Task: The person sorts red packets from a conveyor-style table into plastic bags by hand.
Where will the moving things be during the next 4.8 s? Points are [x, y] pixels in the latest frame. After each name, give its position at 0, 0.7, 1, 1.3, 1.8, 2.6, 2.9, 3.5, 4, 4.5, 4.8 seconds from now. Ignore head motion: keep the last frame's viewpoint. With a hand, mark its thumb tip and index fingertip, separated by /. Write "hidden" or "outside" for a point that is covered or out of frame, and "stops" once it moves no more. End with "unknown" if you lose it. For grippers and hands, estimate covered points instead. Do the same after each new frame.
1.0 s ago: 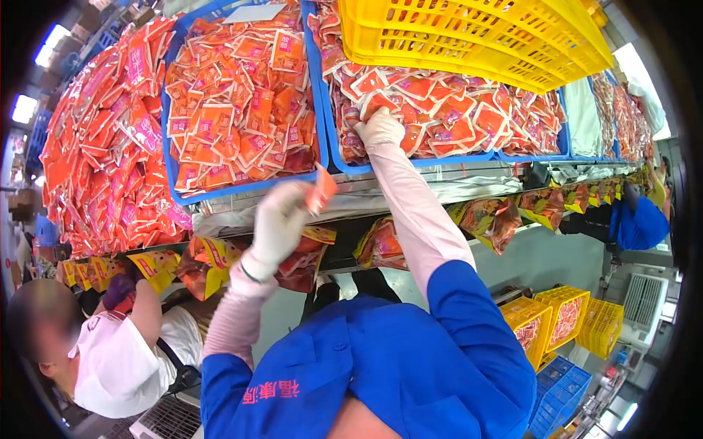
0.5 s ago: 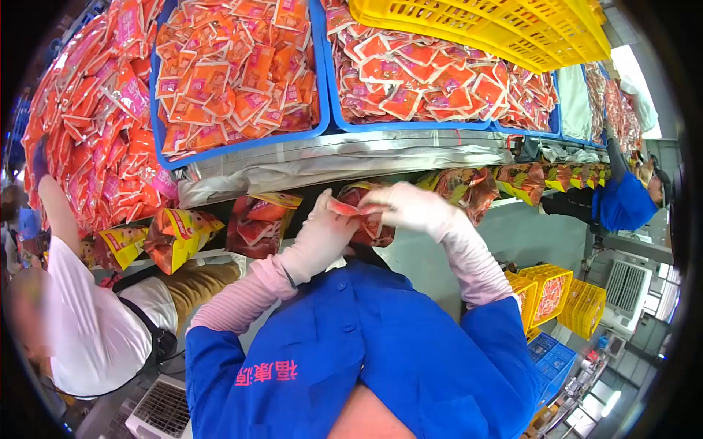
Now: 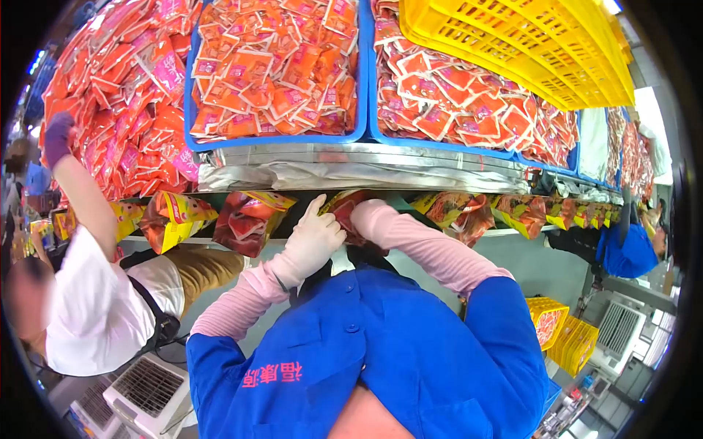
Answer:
small orange-red packet: hidden [264, 83] [269, 85] [383, 189] hidden hidden hidden hidden hidden hidden hidden
red packet with white edges: hidden [431, 101] [422, 116] [394, 165] hidden hidden hidden hidden hidden hidden hidden
small orange-red packet: hidden hidden hidden hidden [266, 87] [273, 78] [285, 105] hidden hidden hidden hidden
red packet with white edges: hidden hidden hidden hidden hidden [410, 87] [443, 98] hidden hidden hidden hidden
red packet with white edges: hidden hidden hidden hidden hidden hidden hidden hidden [407, 96] [400, 191] hidden
yellow and clear plastic bag: [347, 214] [174, 213] [174, 213] [174, 213] [174, 213] [174, 213] [174, 213] [174, 213] [174, 213] [174, 213] hidden
yellow and clear plastic bag: [456, 216] [456, 216] [456, 216] [456, 216] [334, 215] [228, 198] stops
yellow and clear plastic bag: [518, 214] [518, 214] [518, 214] [518, 214] [518, 214] [518, 214] [518, 214] [347, 207] [284, 213] stops
yellow and clear plastic bag: hidden hidden hidden [446, 209] [446, 209] [446, 209] [446, 209] [446, 209] [446, 209] [390, 222] [374, 208]
left hand: [334, 237]/[332, 239] [267, 104]/[263, 101] [277, 111]/[270, 107] [373, 196]/[381, 184] [339, 248]/[337, 247] [281, 93]/[267, 83] [280, 118]/[286, 116] [337, 242]/[335, 242] [290, 107]/[278, 99] [373, 225]/[375, 220] [347, 239]/[346, 237]
right hand: [356, 230]/[354, 223] [425, 123]/[429, 121] [433, 119]/[432, 112] [401, 182]/[392, 161] [348, 235]/[349, 229] [409, 105]/[410, 83] [434, 115]/[431, 105] [350, 231]/[352, 226] [406, 116]/[412, 110] [402, 208]/[392, 198] [366, 234]/[362, 227]

